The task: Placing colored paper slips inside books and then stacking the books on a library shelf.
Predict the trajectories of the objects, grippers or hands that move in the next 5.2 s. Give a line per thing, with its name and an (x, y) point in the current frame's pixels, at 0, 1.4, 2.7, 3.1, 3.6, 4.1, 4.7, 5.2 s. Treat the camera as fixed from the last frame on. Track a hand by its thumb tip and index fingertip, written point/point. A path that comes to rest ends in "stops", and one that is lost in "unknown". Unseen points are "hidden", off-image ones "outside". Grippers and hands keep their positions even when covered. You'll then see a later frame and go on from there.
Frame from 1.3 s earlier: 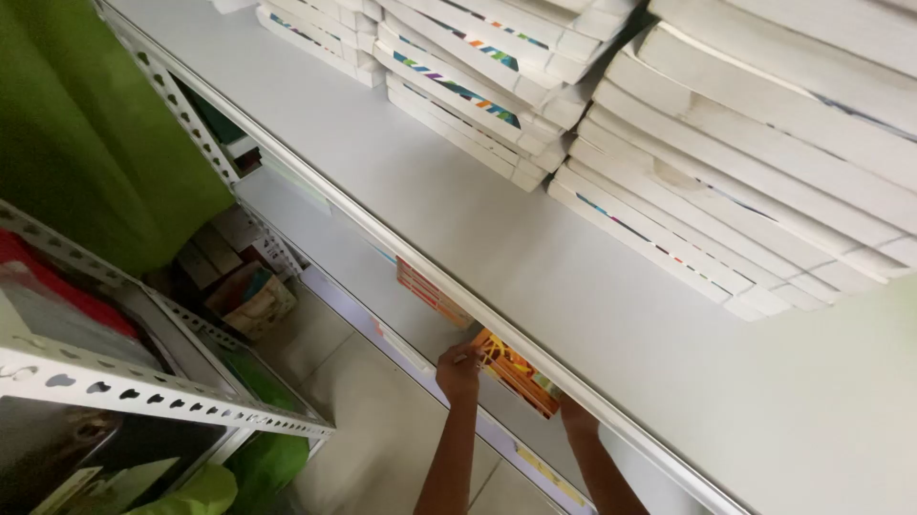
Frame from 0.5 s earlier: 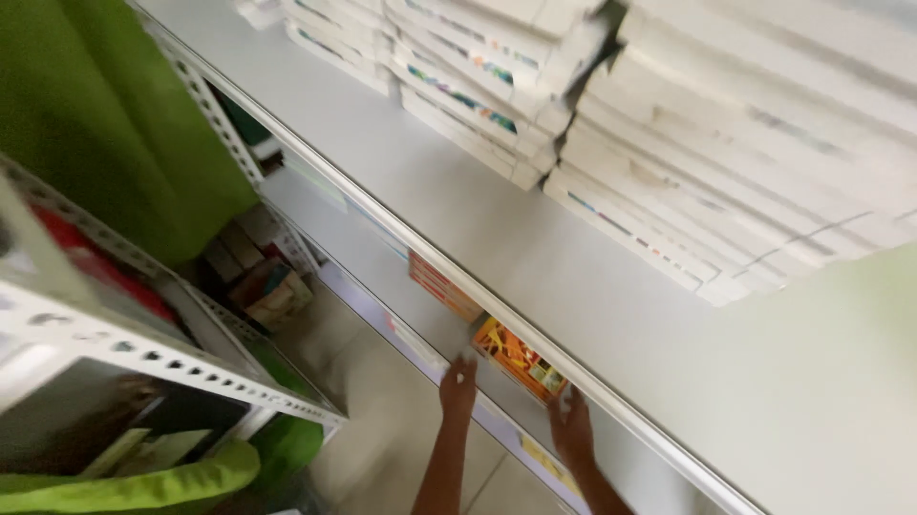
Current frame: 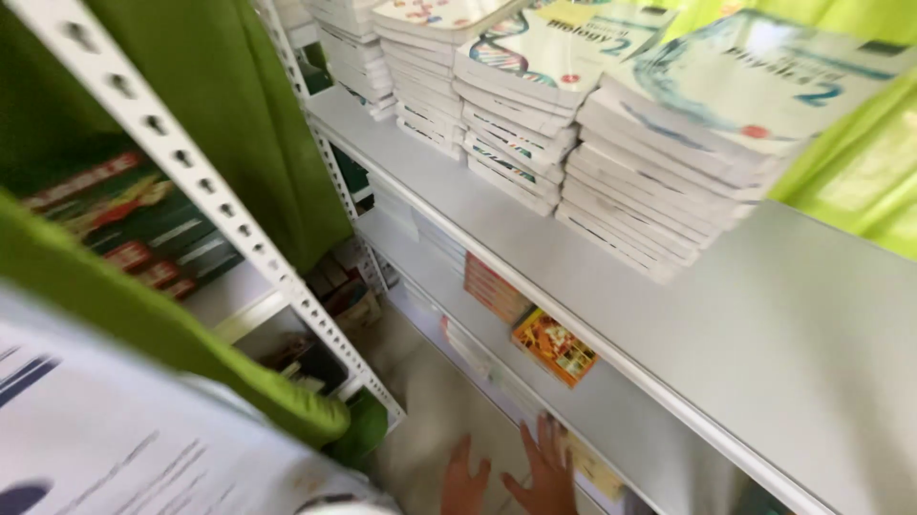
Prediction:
left hand: (486, 457)/(465, 434) outside outside outside outside outside outside outside
right hand: (501, 474)/(523, 417) outside outside outside outside outside outside outside

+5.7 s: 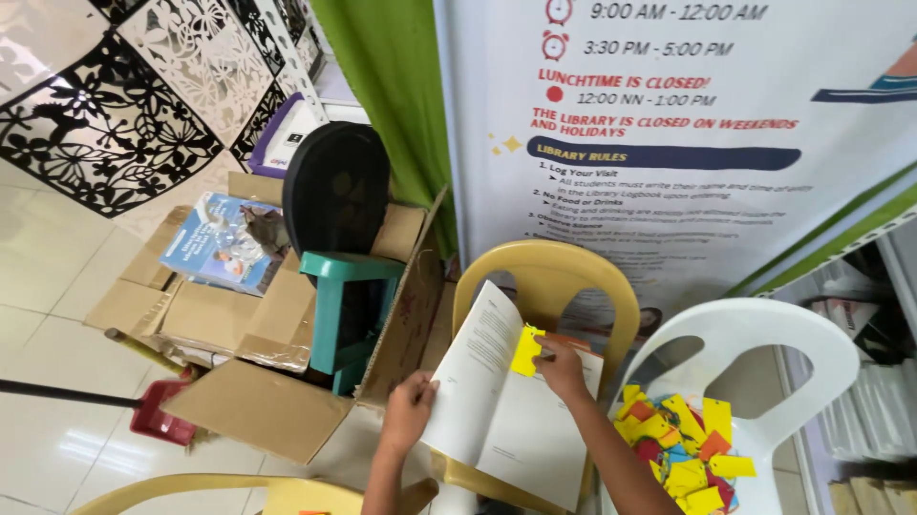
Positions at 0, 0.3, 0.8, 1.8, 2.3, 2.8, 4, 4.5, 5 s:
orange Entrepreneurship book: (509, 405) (503, 397) (506, 400) (534, 399) (534, 388) (582, 378) outside outside outside
yellow paper slip: (527, 351) (566, 308) (527, 345) (520, 312) (524, 306) (555, 292) outside outside outside
left hand: (436, 381)/(439, 376) (477, 400)/(458, 395) (452, 375)/(444, 380) (494, 405)/(475, 389) (508, 402)/(477, 382) (535, 395)/(519, 380) outside outside outside
right hand: (534, 360)/(535, 337) (562, 326)/(578, 305) (534, 350)/(534, 326) (581, 374)/(588, 368) (563, 395)/(578, 397) (614, 390)/(622, 372) outside outside outside

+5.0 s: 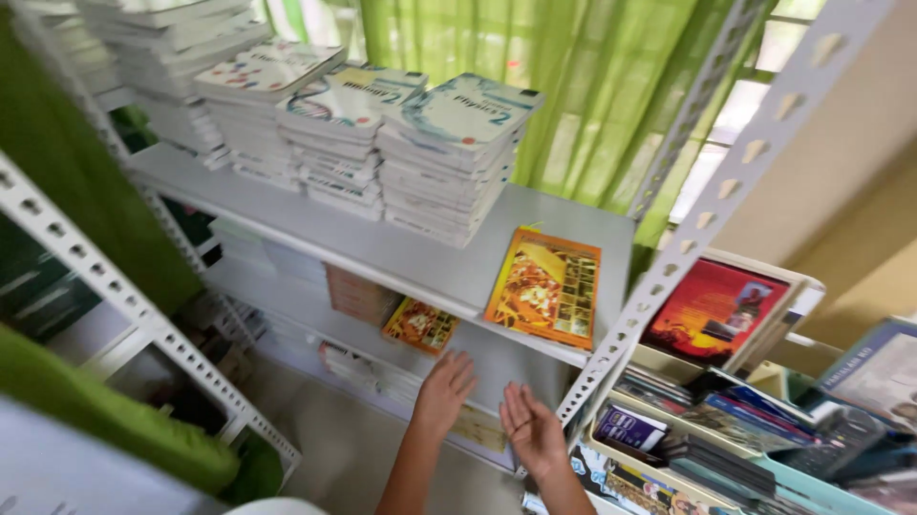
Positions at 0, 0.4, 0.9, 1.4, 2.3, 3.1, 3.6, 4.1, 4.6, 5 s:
left hand: (444, 364)/(451, 350) outside outside outside outside outside outside outside outside outside
right hand: (531, 399)/(525, 388) (429, 502)/(421, 500) outside (369, 514)/outside outside outside outside outside outside outside

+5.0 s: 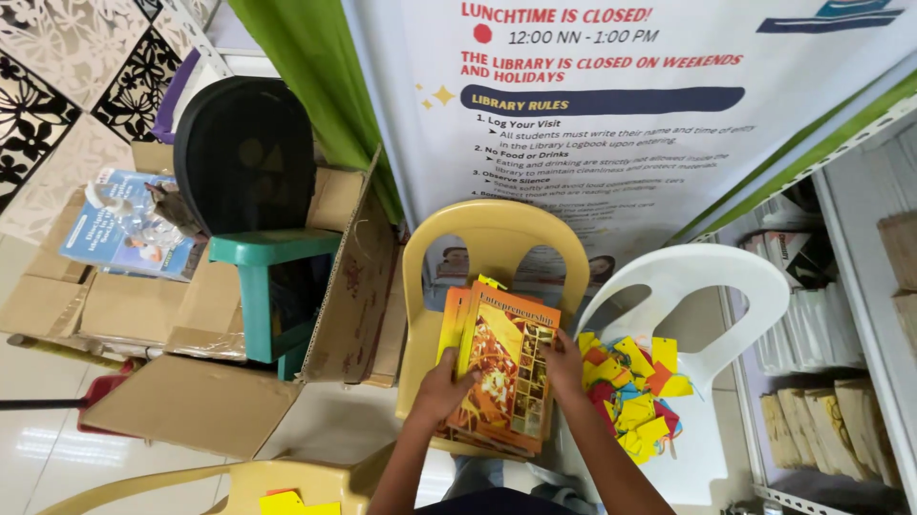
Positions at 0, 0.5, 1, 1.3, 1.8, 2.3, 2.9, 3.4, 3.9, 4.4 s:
orange Entrepreneurship book: (503, 365) (534, 317) (717, 355) (906, 429) outside outside outside outside hidden hidden
yellow paper slip: (490, 282) (508, 221) (742, 239) outside hidden hidden hidden hidden hidden hidden
left hand: (477, 377)/(452, 351) (498, 350)/(483, 307) (688, 378)/(672, 325) (877, 434)/(865, 377) outside outside outside (690, 427)/(694, 403) (577, 430)/(567, 408) (601, 409)/(593, 391)
right hand: (541, 345)/(549, 328) (582, 341)/(569, 323) (786, 454)/(773, 422) outside outside outside outside (749, 475)/(784, 445) (647, 459)/(655, 433) (621, 436)/(624, 417)

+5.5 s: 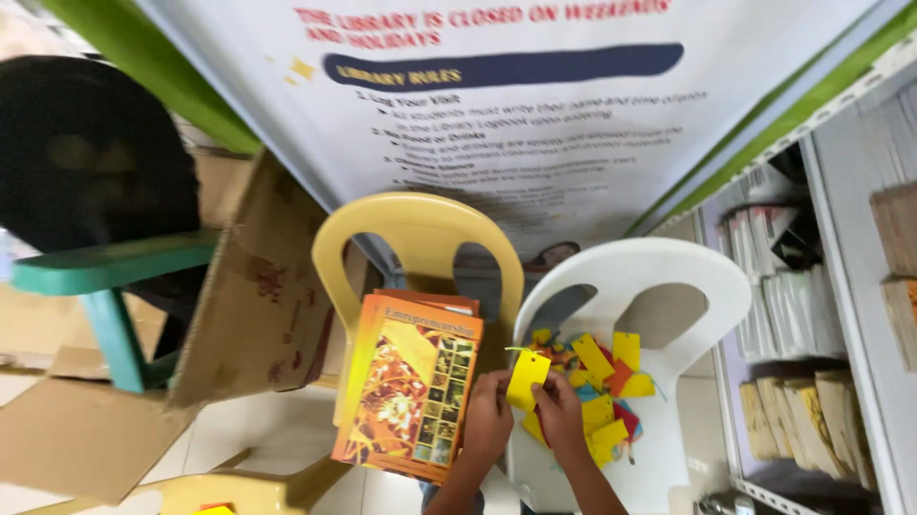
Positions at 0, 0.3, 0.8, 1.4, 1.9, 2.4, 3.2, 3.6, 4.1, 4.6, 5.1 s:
orange Entrepreneurship book: (410, 386) (410, 386) (387, 384) (311, 399) (334, 391) (415, 372) (406, 361) (435, 350) (657, 370) outside outside
yellow paper slip: (527, 379) (497, 369) (466, 329) (390, 311) (393, 296) (396, 283) (389, 270) (419, 224) (630, 214) outside hidden
left hand: (508, 397)/(510, 376) (471, 401)/(447, 360) (374, 400)/(365, 367) (244, 405)/(232, 385) (298, 407)/(313, 396) (365, 406)/(336, 382) (377, 390)/(355, 365) (378, 384)/(386, 332) (566, 386)/(576, 337) outside outside
right hand: (534, 385)/(534, 375) (504, 375)/(513, 352) (472, 337)/(478, 329) (395, 320)/(399, 303) (399, 323)/(401, 311) (519, 323)/(504, 332) (454, 343)/(469, 325) (514, 322)/(529, 300) (702, 424)/(710, 374) outside outside

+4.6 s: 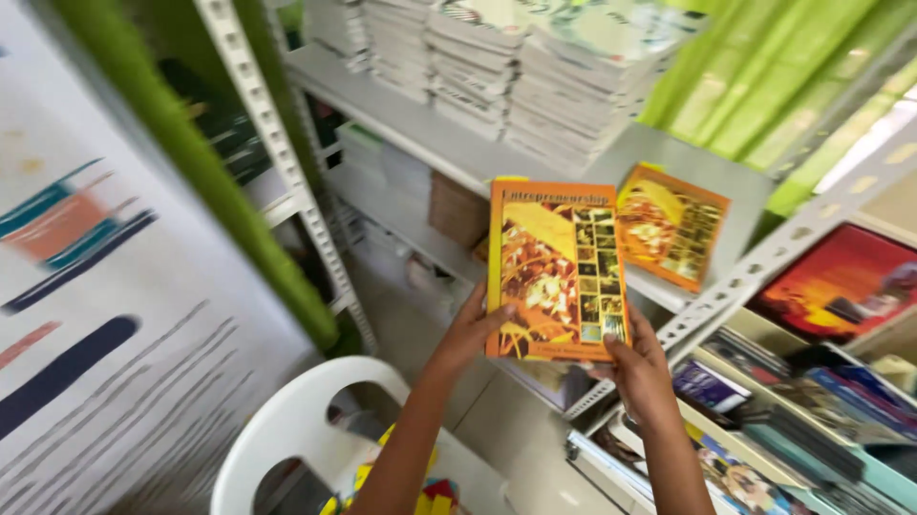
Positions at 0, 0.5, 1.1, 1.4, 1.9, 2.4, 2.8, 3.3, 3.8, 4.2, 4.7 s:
orange Entrepreneurship book: (556, 270) (678, 209) (665, 232) (667, 227) (650, 218) hidden hidden hidden hidden hidden hidden
yellow paper slip: hidden hidden hidden hidden hidden hidden hidden (385, 484) (373, 492) (362, 500) outside
left hand: (510, 306)/(504, 270) (621, 228)/(616, 204) (610, 244)/(602, 223) (610, 239)/(602, 219) (460, 356)/(447, 327) outside/(358, 501) outside outside (375, 514)/(373, 512) outside outside
right hand: (608, 337)/(617, 300) (686, 266)/(708, 220) (623, 277)/(627, 251) (632, 277)/(631, 247) (478, 370)/(473, 325) (417, 484)/(396, 455) outside/(412, 506) (400, 495)/(398, 489) (384, 481)/(380, 467) (364, 509)/(366, 501) outside

